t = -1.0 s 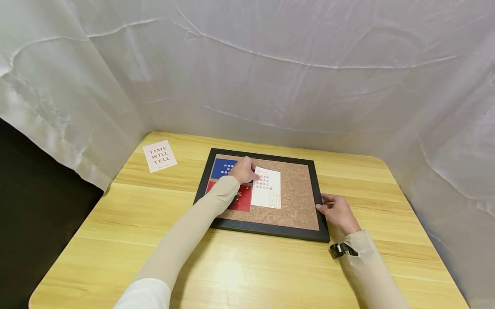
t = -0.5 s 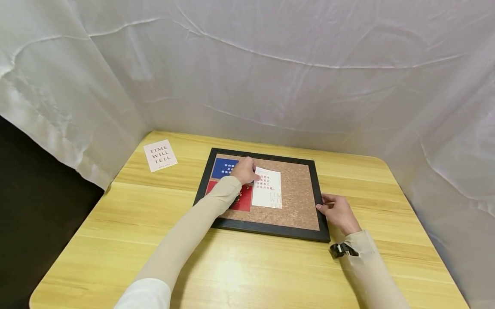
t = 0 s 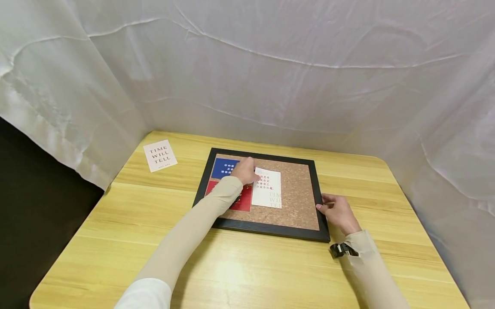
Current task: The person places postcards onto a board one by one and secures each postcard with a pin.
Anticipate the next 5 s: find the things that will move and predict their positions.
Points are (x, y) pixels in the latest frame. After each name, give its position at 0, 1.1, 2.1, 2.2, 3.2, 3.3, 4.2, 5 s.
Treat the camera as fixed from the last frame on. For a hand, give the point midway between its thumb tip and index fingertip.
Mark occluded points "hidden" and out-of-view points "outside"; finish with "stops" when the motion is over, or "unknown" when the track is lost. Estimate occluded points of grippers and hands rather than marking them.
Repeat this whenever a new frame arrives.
right hand: (320, 200) (320, 200) (324, 199) (328, 199) (357, 232) (358, 237) (346, 253) (348, 245)

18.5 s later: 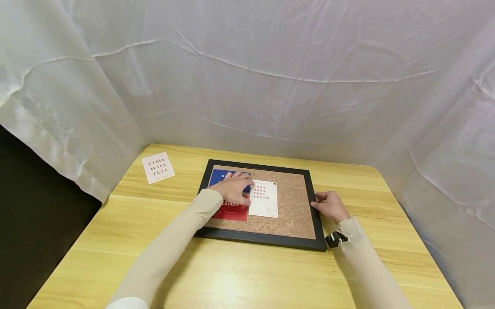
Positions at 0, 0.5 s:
left hand: (254, 193) (228, 166)

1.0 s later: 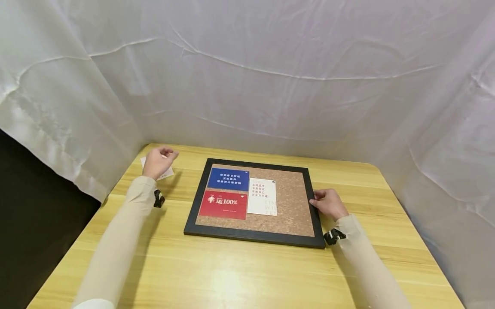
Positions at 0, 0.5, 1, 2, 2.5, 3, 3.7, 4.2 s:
"TIME WILL TELL" postcard: (157, 167) (157, 167) (157, 166) (161, 173) (163, 174) (166, 172) (177, 164) (194, 163)

